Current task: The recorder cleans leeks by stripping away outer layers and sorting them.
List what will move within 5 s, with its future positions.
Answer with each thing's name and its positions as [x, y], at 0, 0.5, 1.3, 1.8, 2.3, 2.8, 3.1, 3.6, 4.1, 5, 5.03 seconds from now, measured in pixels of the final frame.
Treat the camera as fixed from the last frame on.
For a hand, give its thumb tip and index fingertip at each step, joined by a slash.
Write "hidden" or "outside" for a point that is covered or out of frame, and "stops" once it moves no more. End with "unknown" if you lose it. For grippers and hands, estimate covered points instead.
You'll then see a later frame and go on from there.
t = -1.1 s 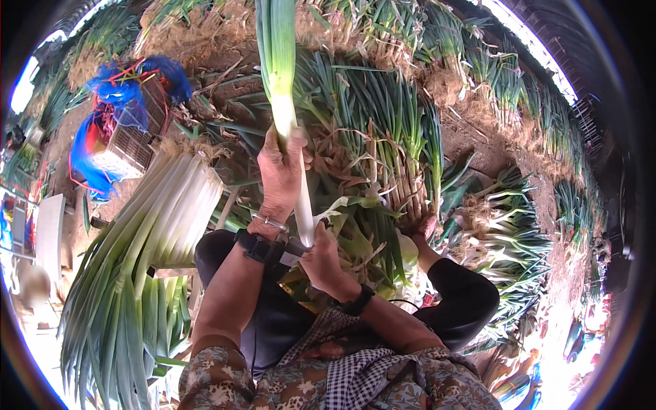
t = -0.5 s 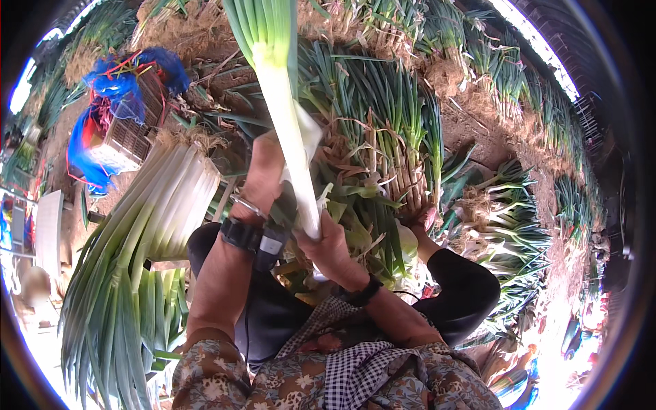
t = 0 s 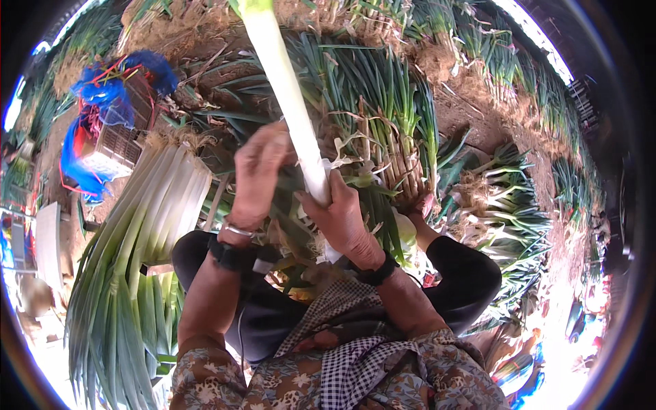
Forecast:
leek with long white stalk: [277, 67] [287, 80] [179, 116] [191, 117] [178, 125] [155, 133] [172, 126] [178, 126] [198, 128] [172, 125] [173, 127]
pale strip of leek skin: hidden hidden hidden [281, 205] [313, 195] [344, 215] [365, 229] stops
left hand: [307, 163]/[307, 145] [315, 216]/[308, 209] [182, 125]/[218, 106] [179, 131]/[227, 115] [157, 131]/[220, 122] [120, 136]/[182, 107] [137, 128]/[202, 102] [156, 122]/[206, 101] [189, 111]/[208, 102] [156, 100]/[181, 102] [156, 101]/[182, 103]
right hand: [298, 197]/[318, 183] [303, 199]/[321, 184] [281, 218]/[282, 204] [290, 206]/[291, 208] [302, 203]/[290, 211] [323, 225]/[324, 204] [292, 235]/[304, 211] [290, 231]/[303, 214] [287, 248]/[293, 233] [333, 273]/[335, 261] [330, 265]/[333, 253]

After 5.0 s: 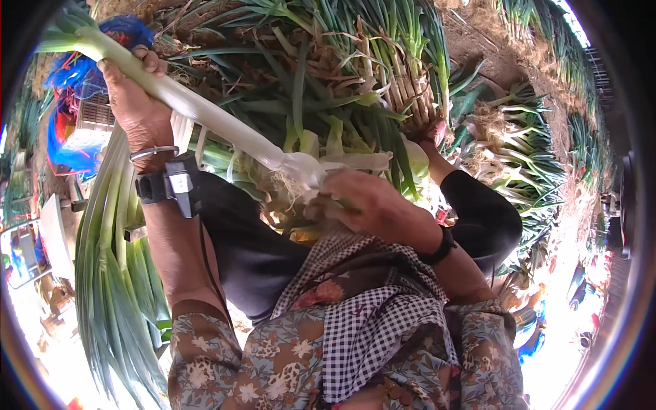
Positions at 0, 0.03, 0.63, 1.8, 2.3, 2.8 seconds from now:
leek with long white stalk: [146, 77] [147, 79] [178, 71] [550, 119] [522, 99] [522, 99]
unpeeled leek with dry outer skin: [444, 84] [444, 84] [444, 84] [444, 84] [444, 84] [440, 56]
left hand: [108, 58]/[138, 50] [107, 58]/[139, 50] [168, 38]/[170, 41] [368, 222]/[367, 221] [335, 154]/[340, 148] [335, 155]/[339, 150]
right hand: [335, 215]/[337, 201] [330, 206]/[333, 191] [367, 249]/[368, 246] [519, 121]/[517, 127] [425, 119]/[430, 120] [451, 101]/[454, 104]

